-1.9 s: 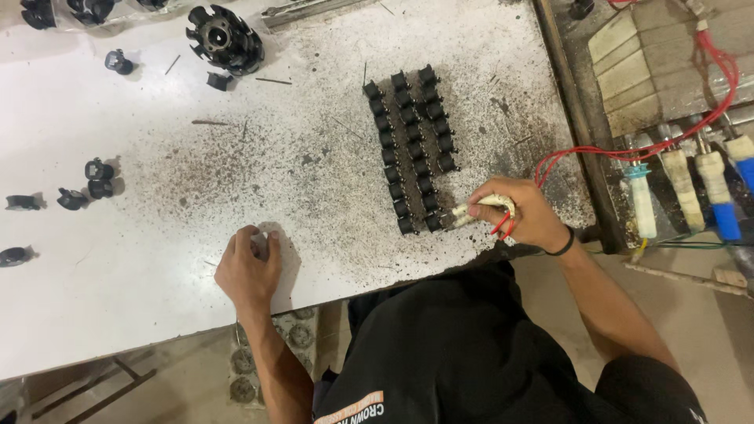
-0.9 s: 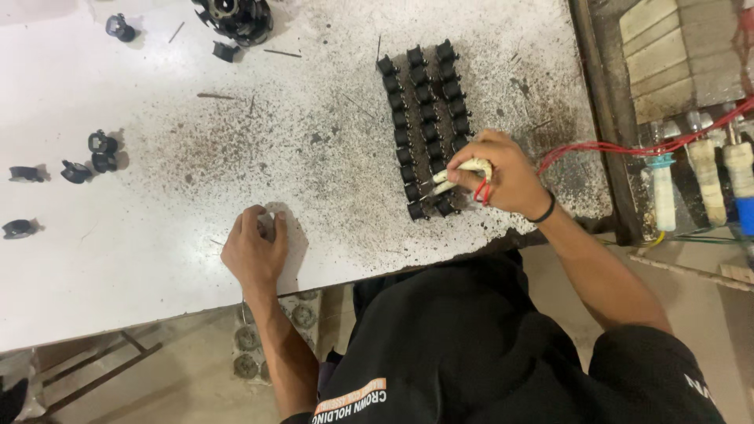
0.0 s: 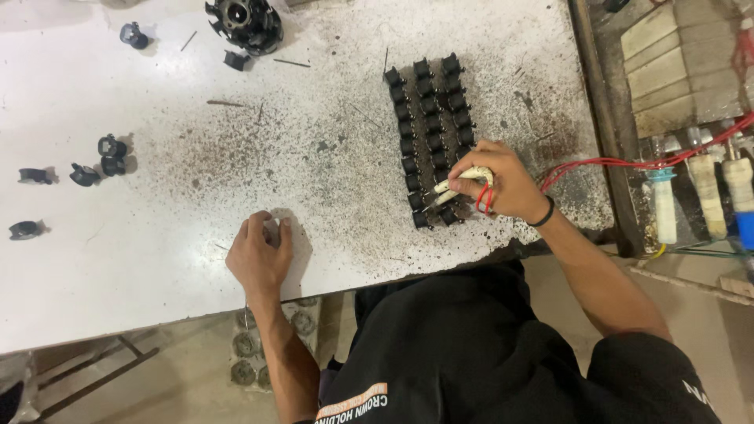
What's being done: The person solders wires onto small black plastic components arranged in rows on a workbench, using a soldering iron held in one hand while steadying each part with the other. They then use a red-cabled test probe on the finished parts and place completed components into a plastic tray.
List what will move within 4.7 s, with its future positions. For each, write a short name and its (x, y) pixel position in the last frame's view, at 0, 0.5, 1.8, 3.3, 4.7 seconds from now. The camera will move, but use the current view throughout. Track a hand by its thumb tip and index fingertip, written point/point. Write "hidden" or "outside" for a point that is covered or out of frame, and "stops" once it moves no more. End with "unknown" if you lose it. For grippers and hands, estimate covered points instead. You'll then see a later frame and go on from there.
white test probe with red cable: (468, 178) (478, 174) (457, 125) (447, 85) (435, 49)
right hand: (451, 189)/(456, 179) (459, 186)/(463, 174) (445, 134)/(451, 124) (436, 92)/(439, 84) (421, 62)/(424, 52)

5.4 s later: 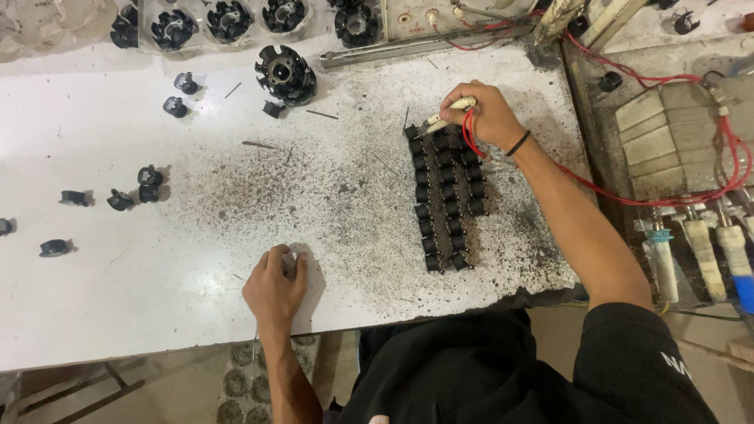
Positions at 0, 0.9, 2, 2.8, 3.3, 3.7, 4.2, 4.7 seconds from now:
white test probe with red cable: (455, 108) (646, 122) hidden hidden hidden hidden hidden hidden
thin solder wire: (256, 345) (256, 345) hidden (297, 274) (294, 285) stops
left hand: (300, 256)/(287, 250) (301, 257)/(288, 256) (345, 256)/(354, 246) (266, 329)/(249, 332) (275, 317)/(265, 301) stops
right hand: (439, 116)/(442, 109) (632, 130)/(654, 113) (626, 188)/(629, 154) (316, 226)/(310, 228) (302, 291)/(266, 256) (302, 301)/(264, 260) unknown

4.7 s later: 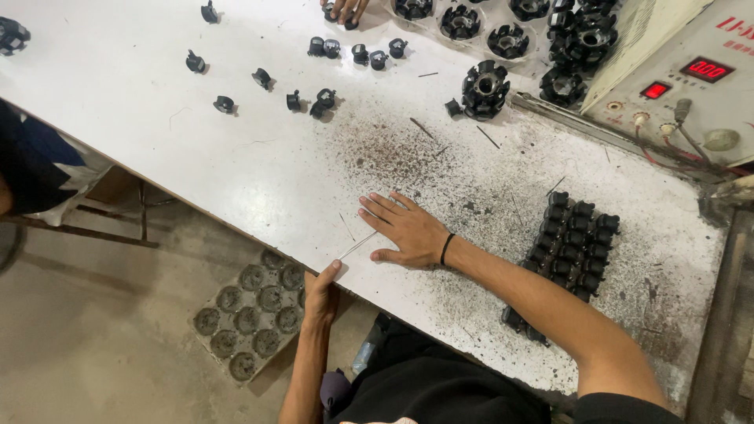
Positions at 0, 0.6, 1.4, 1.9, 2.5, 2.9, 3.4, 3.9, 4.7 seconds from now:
black stator stack with metal hub: (485, 88) (485, 88) (485, 88) (496, 83) (468, 149) (369, 148) (307, 136) (310, 121) (310, 121)
left hand: (337, 262)/(329, 242) (339, 262)/(327, 241) (398, 221)/(372, 187) (511, 105)/(512, 64) (476, 176)/(472, 148) (388, 172)/(374, 144) (330, 150)/(309, 132) (281, 169)/(247, 152) (328, 258)/(316, 266)
right hand: (371, 260)/(363, 208) (372, 259)/(364, 210) (373, 257)/(364, 212) (373, 254)/(369, 209) (374, 257)/(365, 205) (375, 256)/(371, 206) (375, 256)/(366, 206) (375, 254)/(366, 207) (385, 241)/(377, 199)

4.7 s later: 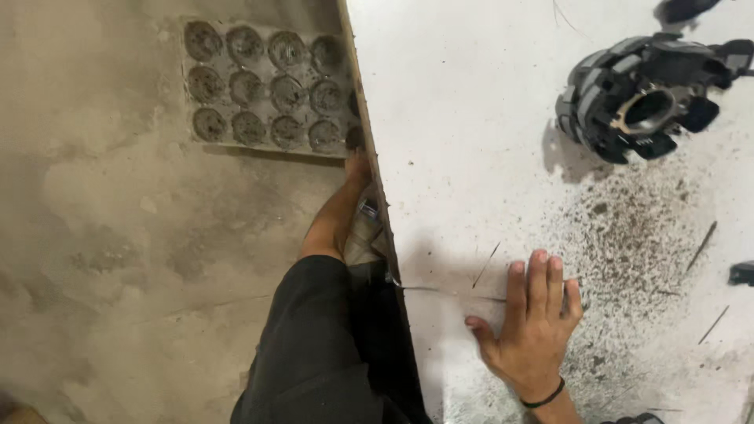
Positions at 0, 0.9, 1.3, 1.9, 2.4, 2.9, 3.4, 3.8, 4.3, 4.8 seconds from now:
thin solder wire: (459, 294) hidden hidden (491, 308) hidden hidden hidden hidden hidden hidden
clear plastic tray: hidden hidden hidden (108, 113) outside (551, 386) (535, 332) (561, 355) (554, 365) (555, 351)
left hand: (374, 143)/(355, 133) (513, 308)/(537, 311) (497, 282)/(502, 257) (119, 229)/(43, 200) outside outside (665, 353)/(750, 354) (696, 369)/outside (704, 378)/outside (697, 366)/outside
right hand: (469, 315)/(519, 263) (494, 301)/(513, 282) (472, 309)/(497, 270) (565, 344)/(555, 330) outside/(613, 417) outside outside outside outside outside

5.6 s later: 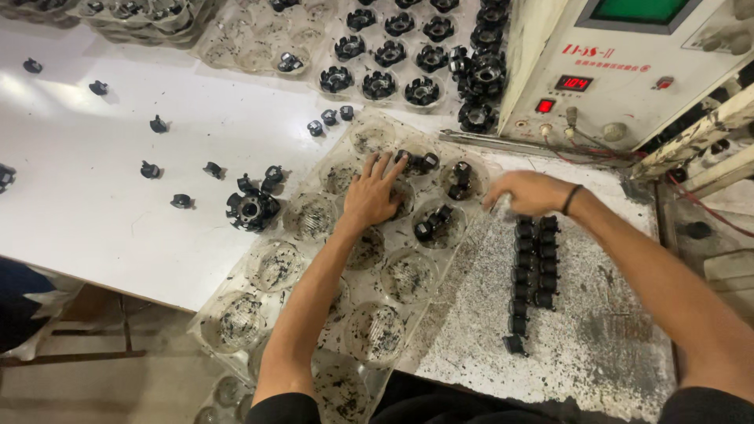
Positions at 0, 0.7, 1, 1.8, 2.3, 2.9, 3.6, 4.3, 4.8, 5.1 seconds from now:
clear plastic tray: (344, 265) (344, 264) (346, 260) (342, 262) (342, 262) (342, 262) (342, 262) (340, 259) (328, 252) (267, 202)
bunch of black bobbins: (524, 236) (399, 137) (369, 135) stops
bunch of black bobbins: (548, 252) (548, 252) (548, 252) (400, 169) (369, 23) stops
bunch of black bobbins: (520, 294) (520, 294) (520, 294) (536, 275) (543, 267) (403, 267) (351, 68) stops
bunch of black bobbins: (544, 294) (544, 294) (544, 294) (517, 317) (456, 260) (342, 167) (342, 172) (341, 173) (341, 173) hidden
small black bobbin: (548, 224) (548, 224) (548, 224) (548, 224) (548, 224) (548, 224) (508, 248) hidden hidden hidden
left hand: (407, 194)/(411, 147) (406, 193)/(391, 133) (405, 190)/(387, 141) (517, 361)/(527, 315) (467, 277)/(476, 240) (361, 155)/(352, 154) (357, 156)/(347, 156) (240, 355)/(231, 354) (231, 343)/(211, 288) (87, 249)/(88, 206)
right hand: (511, 206)/(475, 213) (388, 141)/(377, 126) (449, 160)/(421, 165) (409, 186)/(384, 179) (566, 254)/(531, 248) (428, 265)/(399, 265) (485, 251)/(494, 252) (480, 178)/(503, 165) (482, 127)/(498, 130) (485, 60)/(499, 71)

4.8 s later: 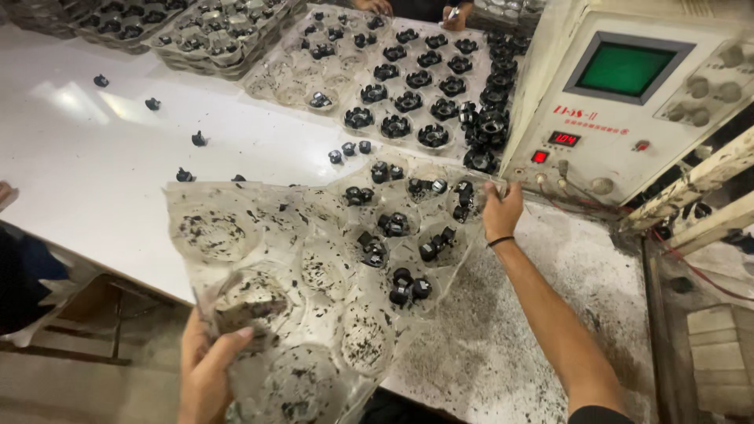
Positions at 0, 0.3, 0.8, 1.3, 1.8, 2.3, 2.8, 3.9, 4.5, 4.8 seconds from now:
black stator stack with metal hub: (271, 221) (271, 221) (271, 221) (271, 221) (271, 221) (271, 221) (271, 221) (268, 208) (242, 206) (242, 206)
clear plastic tray: (336, 271) (286, 222) (352, 66) (371, 97) stops
small black bobbin: (241, 183) (241, 183) (241, 183) (241, 183) (263, 191) (305, 155) (305, 155) hidden hidden hidden
small black bobbin: (199, 139) (199, 139) (199, 139) (199, 139) (199, 139) (184, 173) (224, 152) hidden hidden hidden
small black bobbin: (152, 104) (152, 104) (152, 104) (152, 104) (152, 104) (152, 104) (228, 115) hidden hidden hidden
cluster of black bobbins: (349, 150) (349, 150) (349, 150) (349, 150) (345, 157) (344, 158) (346, 159) (321, 175) (319, 177) (352, 186)
pair of black bobbins: (291, 197) (291, 197) (291, 197) (291, 197) (291, 197) (291, 197) (291, 197) (315, 190) (313, 187) (349, 198)
left hand: (241, 334)/(231, 283) (143, 229)/(148, 195) outside (238, 142)/(210, 130) (281, 168)/(260, 182) (203, 159)/(184, 138) (245, 138)/(248, 119) (316, 220)/(288, 182) (306, 157)/(294, 145) (349, 170)/(343, 161)
right hand: (486, 174)/(501, 178) (493, 118)/(503, 128) (468, 20)/(480, 32) (353, 144)/(359, 120) (323, 158)/(325, 132) (318, 156)/(325, 124) (321, 151)/(329, 123) (290, 161)/(310, 133) (293, 179)/(297, 150) (336, 196)/(335, 165)

